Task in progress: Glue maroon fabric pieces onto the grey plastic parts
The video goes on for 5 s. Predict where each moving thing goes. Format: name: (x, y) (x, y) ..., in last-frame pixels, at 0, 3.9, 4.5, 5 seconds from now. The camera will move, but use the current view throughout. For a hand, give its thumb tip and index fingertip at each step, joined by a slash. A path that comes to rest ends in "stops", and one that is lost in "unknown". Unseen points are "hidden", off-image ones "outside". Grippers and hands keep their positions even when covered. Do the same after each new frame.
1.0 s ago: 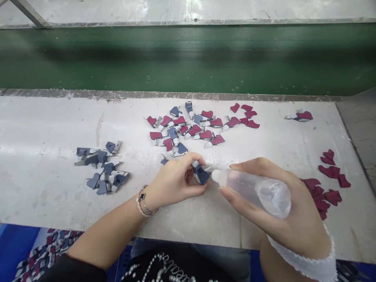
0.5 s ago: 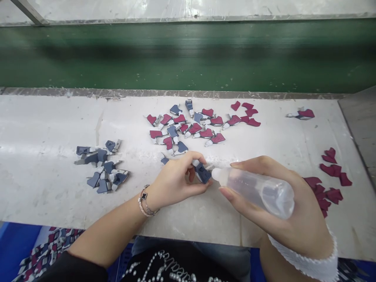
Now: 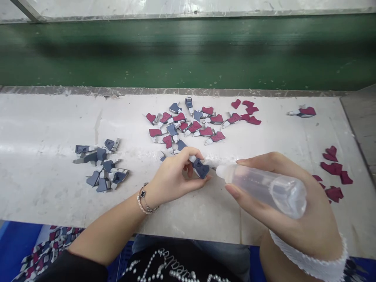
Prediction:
clear glue bottle: (263, 188) (286, 183) (229, 151) (223, 157)
grey-blue plastic part: (200, 168) (202, 173) (198, 166) (204, 190)
left hand: (209, 179)/(202, 161) (212, 185)/(203, 165) (214, 186)/(197, 162) (217, 211)/(205, 184)
right hand: (226, 182)/(239, 176) (272, 211)/(264, 169) (222, 159)/(222, 135) (259, 181)/(264, 165)

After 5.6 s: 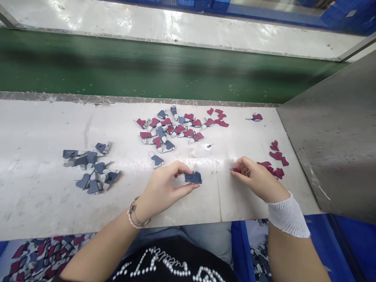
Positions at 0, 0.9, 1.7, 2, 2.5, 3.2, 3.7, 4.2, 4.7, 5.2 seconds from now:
grey-blue plastic part: (193, 178) (186, 174) (188, 178) (189, 179) (188, 180) (190, 176) (191, 174) (192, 185) (191, 188) (154, 146)
maroon fabric piece: (237, 170) (195, 183) (191, 179) (191, 180) (191, 182) (190, 179) (189, 180) (194, 191) (191, 193) (156, 149)
left hand: (197, 184)/(190, 174) (192, 179)/(185, 172) (194, 185)/(191, 175) (196, 187)/(192, 178) (197, 188)/(193, 179) (193, 188)/(189, 181) (194, 185)/(189, 178) (199, 196)/(188, 194) (199, 199)/(191, 192) (167, 149)/(162, 151)
right hand: (232, 171)/(238, 171) (200, 181)/(193, 172) (193, 178)/(196, 176) (192, 179)/(199, 178) (191, 173)/(194, 182) (193, 179)/(185, 167) (193, 175)/(187, 174) (194, 189)/(182, 183) (197, 191)/(196, 193) (198, 161)/(206, 147)

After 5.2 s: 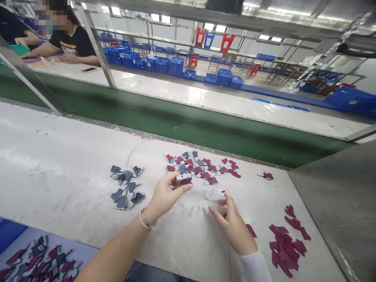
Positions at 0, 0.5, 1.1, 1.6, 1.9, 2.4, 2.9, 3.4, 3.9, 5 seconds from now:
clear glue bottle: (215, 195) (221, 196) (238, 199) (254, 203) (230, 189) (228, 190) (227, 189) (221, 196) (217, 201) (203, 215)
grey-blue plastic part: (184, 179) (187, 163) (193, 171) stops
maroon fabric piece: (186, 182) (188, 161) (193, 171) stops
grey-blue plastic part: (176, 193) (176, 193) (176, 195) (201, 211) (198, 209) (196, 206) (196, 188) stops
left hand: (193, 185)/(187, 185) (194, 173)/(188, 164) (179, 192)/(179, 188) (209, 221)/(206, 207) (211, 216)/(206, 204) (209, 217)/(202, 204) (201, 205)/(205, 202) (197, 199)/(201, 199) (194, 197)/(196, 197) (195, 201)/(197, 202)
right hand: (213, 203)/(220, 192) (212, 194)/(211, 193) (227, 205)/(226, 188) (256, 209)/(247, 211) (232, 212)/(224, 199) (223, 212)/(225, 201) (221, 206)/(224, 200) (211, 216)/(217, 203) (213, 223)/(210, 203) (202, 230)/(200, 217)

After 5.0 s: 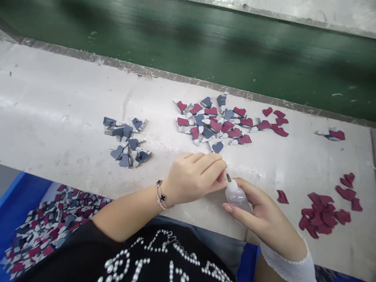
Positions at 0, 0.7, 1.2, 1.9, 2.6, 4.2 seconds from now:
clear glue bottle: (237, 199) (250, 221) (249, 216) (250, 218) (268, 243) hidden
left hand: (218, 169)/(221, 171) (224, 166)/(226, 167) (230, 185)/(235, 179) (218, 176)/(223, 179) (216, 159)/(213, 162) unknown
right hand: (223, 201)/(220, 183) (243, 222)/(236, 210) (241, 216)/(230, 196) (238, 213)/(236, 208) (262, 226)/(247, 215) unknown

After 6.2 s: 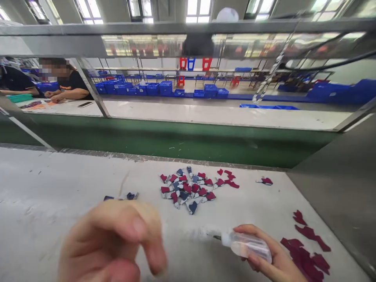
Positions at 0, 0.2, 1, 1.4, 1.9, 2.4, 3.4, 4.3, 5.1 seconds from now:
clear glue bottle: hidden hidden (250, 251) (261, 258) (250, 208) (243, 234) (231, 230) stops
grey-blue plastic part: (192, 207) (192, 207) (195, 207) (196, 208) (205, 225) (212, 241) stops

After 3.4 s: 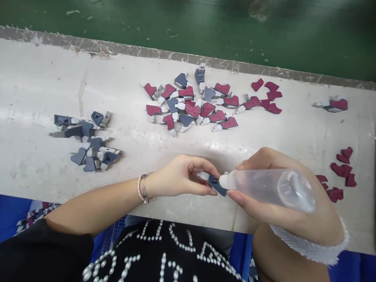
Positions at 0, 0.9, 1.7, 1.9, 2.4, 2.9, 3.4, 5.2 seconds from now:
clear glue bottle: (270, 188) (272, 191) (276, 198) (283, 203) (292, 205) (296, 196) (290, 192) (238, 150)
grey-blue plastic part: (216, 184) (215, 183) (214, 183) (214, 180) (214, 179) (214, 179) (214, 181) (199, 181)
right hand: (226, 187)/(246, 181) (227, 190)/(243, 184) (228, 196)/(248, 189) (232, 197)/(254, 192) (241, 201)/(266, 197) (245, 193)/(259, 184) (238, 189)/(259, 182) (224, 156)/(227, 141)

